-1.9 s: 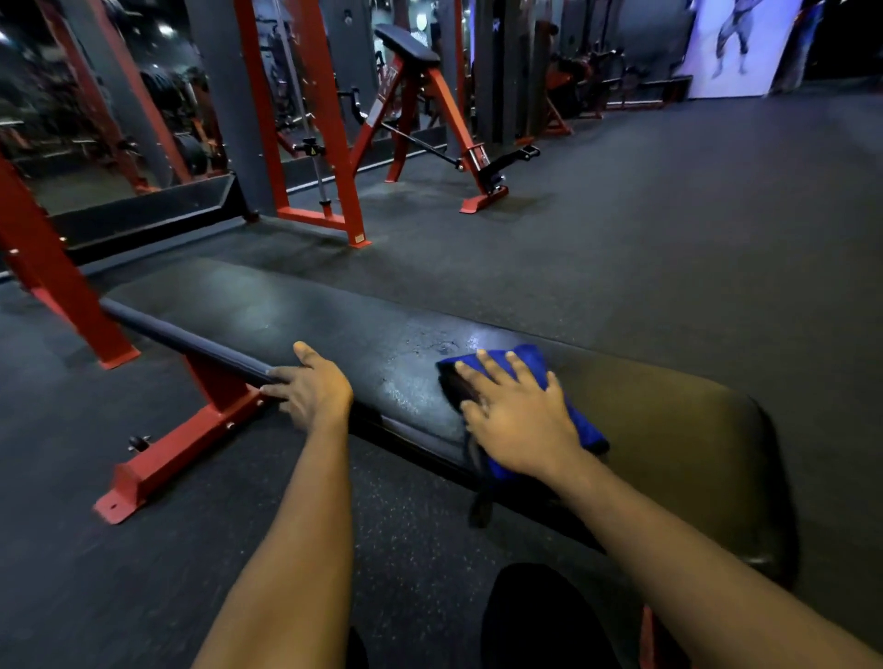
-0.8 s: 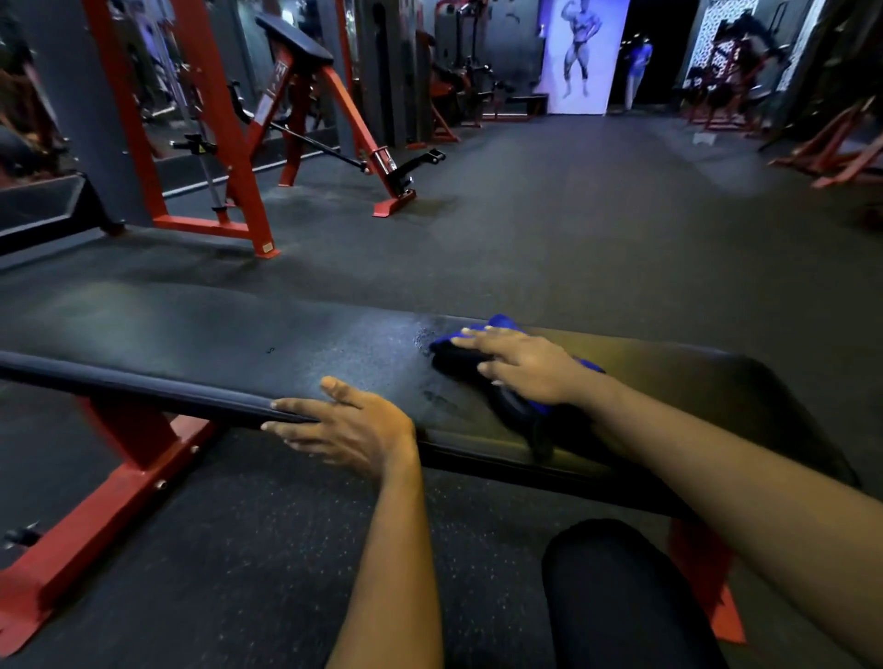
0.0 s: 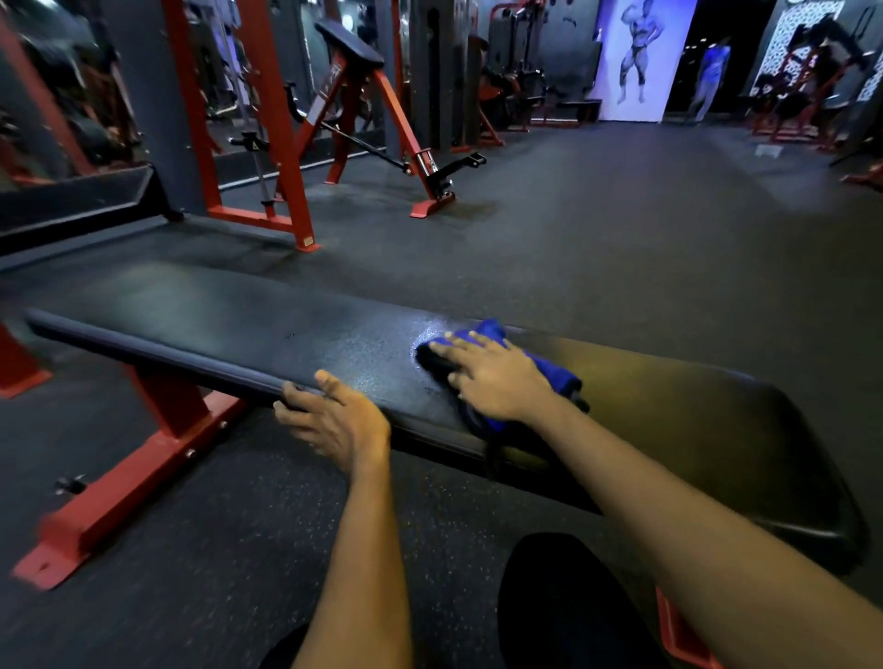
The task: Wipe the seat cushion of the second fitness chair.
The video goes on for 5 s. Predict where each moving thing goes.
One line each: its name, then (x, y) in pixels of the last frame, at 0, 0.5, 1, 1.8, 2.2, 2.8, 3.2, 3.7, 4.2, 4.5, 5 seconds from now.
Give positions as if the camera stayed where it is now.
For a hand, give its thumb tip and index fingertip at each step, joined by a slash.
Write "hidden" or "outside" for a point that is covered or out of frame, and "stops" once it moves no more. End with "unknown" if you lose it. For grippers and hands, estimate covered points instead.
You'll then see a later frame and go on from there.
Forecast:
blue and black cleaning cloth: (499, 378) (422, 377) (453, 361) (460, 334) (510, 378) (539, 360) (501, 414) (518, 341) (497, 413) (499, 419) (509, 381)
left hand: (320, 374)/(288, 387) (270, 374)/(243, 381) (278, 354)/(245, 383) (283, 356)/(244, 383) (281, 355)/(242, 382) (284, 353)/(246, 382) (287, 350)/(245, 381) (469, 300)/(469, 292) (419, 338)/(410, 341) (332, 361)/(323, 362) (338, 395)/(295, 385)
right hand: (455, 375)/(436, 341) (379, 385)/(349, 357) (419, 357)/(395, 330) (425, 326)/(414, 302) (475, 370)/(457, 338) (508, 354)/(487, 324) (464, 423)/(419, 382) (531, 294)/(534, 287) (495, 344)/(507, 326) (442, 425)/(440, 366) (471, 367)/(465, 336)

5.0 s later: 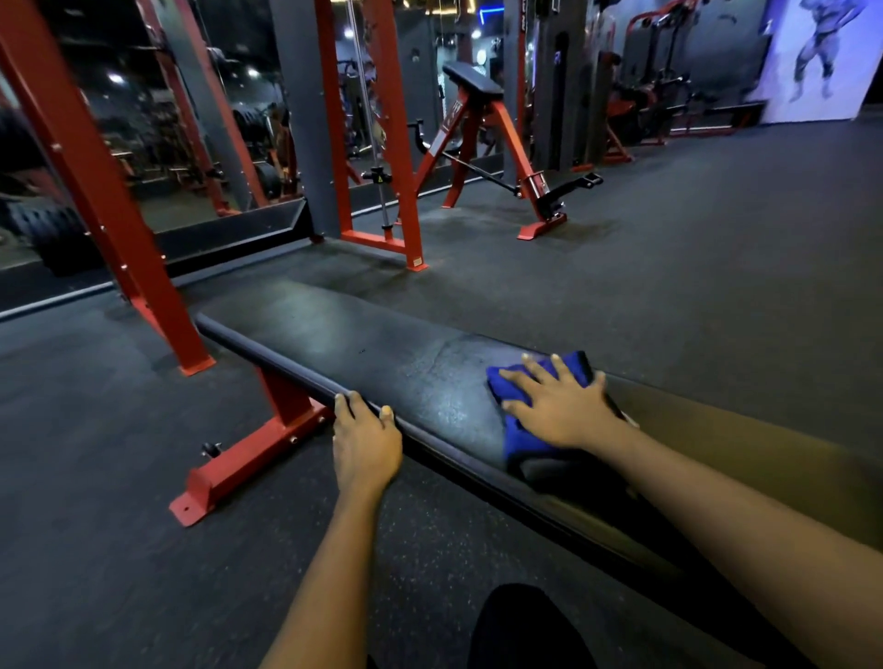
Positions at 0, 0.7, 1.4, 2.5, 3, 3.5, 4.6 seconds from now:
blue and black cleaning cloth: (549, 418) (610, 421) (620, 442) (517, 379) (487, 365) (465, 359) (451, 351)
left hand: (383, 409)/(351, 395) (381, 411)/(351, 395) (374, 386)/(342, 385) (322, 353)/(298, 362) unknown
right hand: (508, 399)/(510, 367) (583, 385)/(581, 361) (573, 401)/(580, 373) (488, 353)/(498, 335) (457, 339)/(466, 322) (440, 341)/(443, 323) (427, 333)/(429, 315)

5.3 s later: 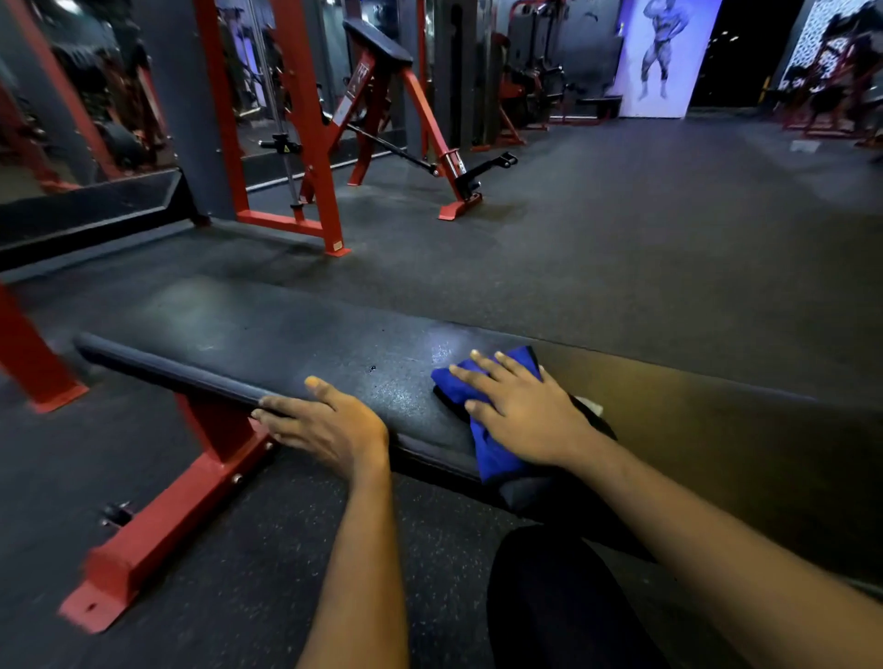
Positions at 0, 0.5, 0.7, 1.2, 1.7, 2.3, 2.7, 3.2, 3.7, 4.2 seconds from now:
blue and black cleaning cloth: (513, 425) (482, 439) (456, 414) (475, 374) (478, 351) (439, 367) (426, 365) (386, 380) (355, 379) (423, 345)
left hand: (307, 380)/(265, 402) (305, 378)/(265, 401) (303, 380)/(266, 404) (305, 377)/(263, 400) (307, 379)/(264, 400) (303, 380)/(260, 400) (247, 372)/(221, 391) (220, 380)/(198, 382) (209, 383)/(211, 384) (228, 364)/(197, 381)
right hand: (468, 401)/(454, 363) (435, 415)/(418, 374) (406, 391)/(393, 361) (438, 355)/(427, 331) (449, 323)/(445, 305) (402, 351)/(384, 326) (385, 350)/(373, 329) (337, 371)/(318, 351) (308, 367)/(289, 349) (385, 325)/(377, 307)

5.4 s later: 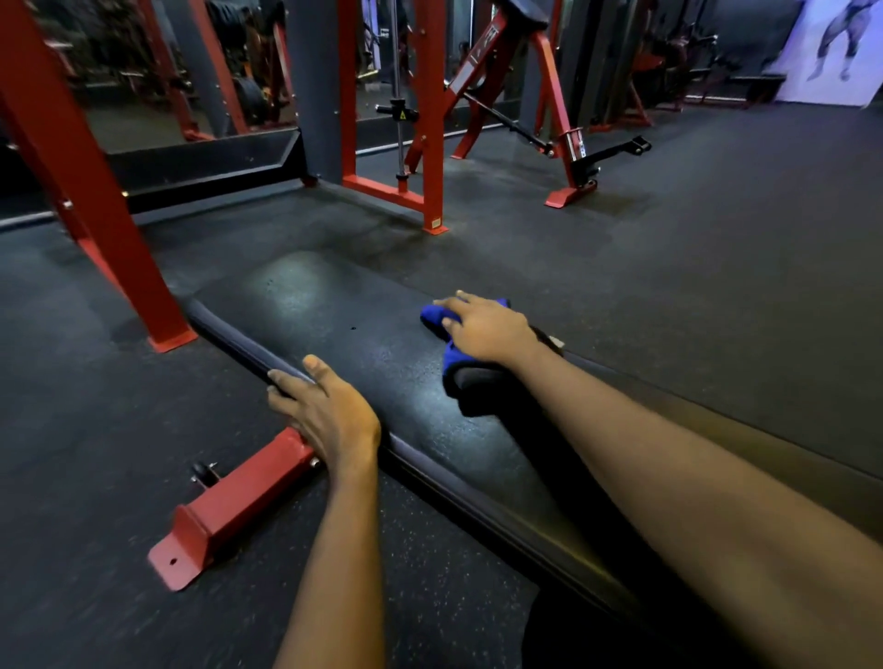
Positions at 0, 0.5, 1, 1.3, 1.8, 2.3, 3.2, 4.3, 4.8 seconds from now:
blue and black cleaning cloth: (480, 349) (521, 381) (489, 443) (491, 476) (418, 429) (393, 405) (448, 334) (438, 335) (401, 304)
left hand: (305, 361)/(271, 373) (303, 362)/(269, 375) (274, 378)/(279, 373) (257, 388)/(274, 375) (225, 393)/(264, 374) (240, 372)/(250, 360) (253, 345)/(224, 350) (253, 342)/(226, 346) (230, 311)/(207, 328)
right hand: (446, 320)/(438, 300) (477, 356)/(463, 327) (435, 424)/(405, 394) (436, 464)/(399, 424) (369, 417)/(338, 388) (346, 392)/(317, 363) (416, 309)/(406, 289) (403, 320)/(387, 303) (369, 287)/(360, 269)

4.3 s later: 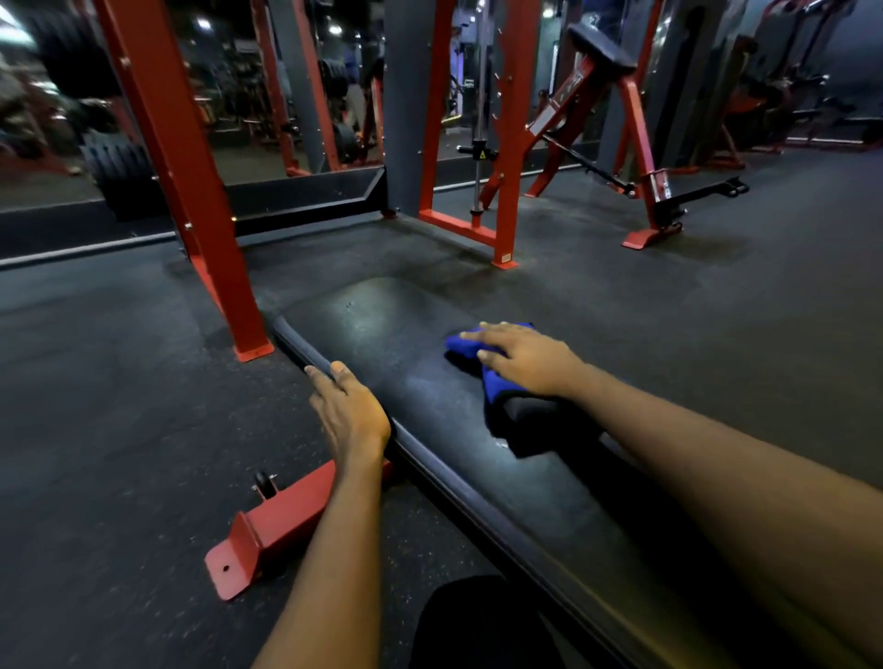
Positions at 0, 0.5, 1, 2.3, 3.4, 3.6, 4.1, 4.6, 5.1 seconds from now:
blue and black cleaning cloth: (513, 375) (475, 339) (468, 339) (351, 347) (321, 312) (363, 296) (321, 311) (405, 299) (417, 301)
left hand: (331, 365)/(305, 366) (313, 332)/(290, 345) (310, 339)/(291, 346) (237, 356)/(277, 365) (305, 328)/(301, 350) (310, 328)/(281, 345) stops
right hand: (478, 355)/(462, 337) (445, 318)/(437, 300) (438, 324)/(421, 303) (315, 338)/(299, 318) (291, 304)/(281, 303) (339, 286)/(338, 287) (293, 305)/(282, 301) (385, 288)/(376, 276) (401, 283)/(392, 275)

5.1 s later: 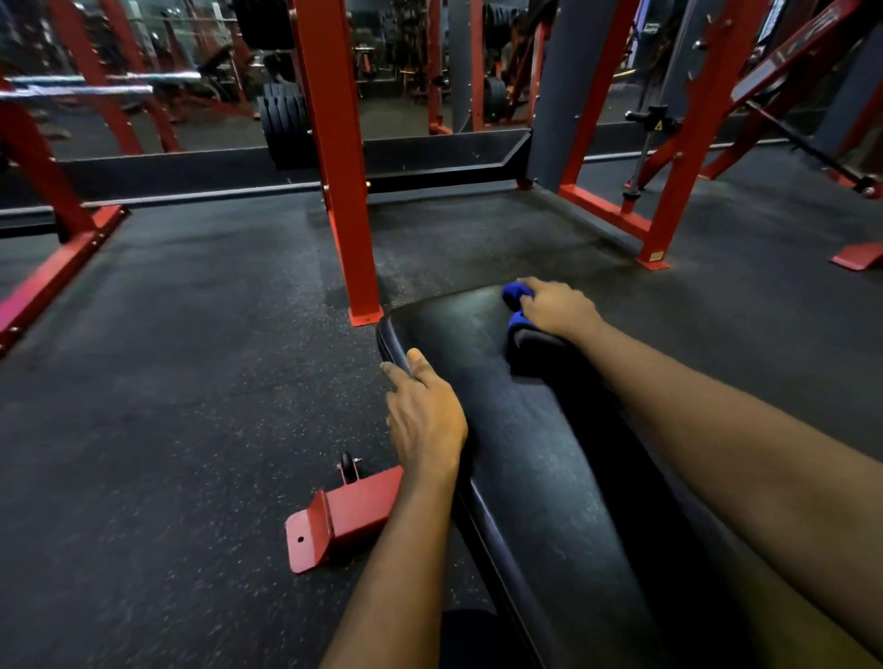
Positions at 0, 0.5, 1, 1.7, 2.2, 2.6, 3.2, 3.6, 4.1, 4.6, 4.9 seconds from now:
blue and black cleaning cloth: (544, 326) (552, 335) (521, 335) (439, 320) (544, 380) (586, 417) (564, 363) (487, 407) (524, 440) (409, 267) (400, 314)
left hand: (410, 352)/(381, 361) (412, 350)/(379, 358) (411, 351)/(381, 358) (308, 396)/(351, 389) (377, 391)/(393, 389) (403, 359)/(399, 371) (401, 362)/(382, 366) (373, 354)/(388, 388) (439, 391)/(436, 381) (328, 255)/(329, 258) (266, 289)/(226, 280)
right hand: (529, 302)/(519, 287) (529, 305)/(523, 286) (490, 324)/(467, 304) (408, 304)/(399, 293) (509, 361)/(493, 333) (546, 390)/(531, 355) (508, 359)/(531, 317) (449, 417)/(430, 368) (489, 384)/(486, 314) (463, 163)/(458, 162) (517, 106)/(518, 99)

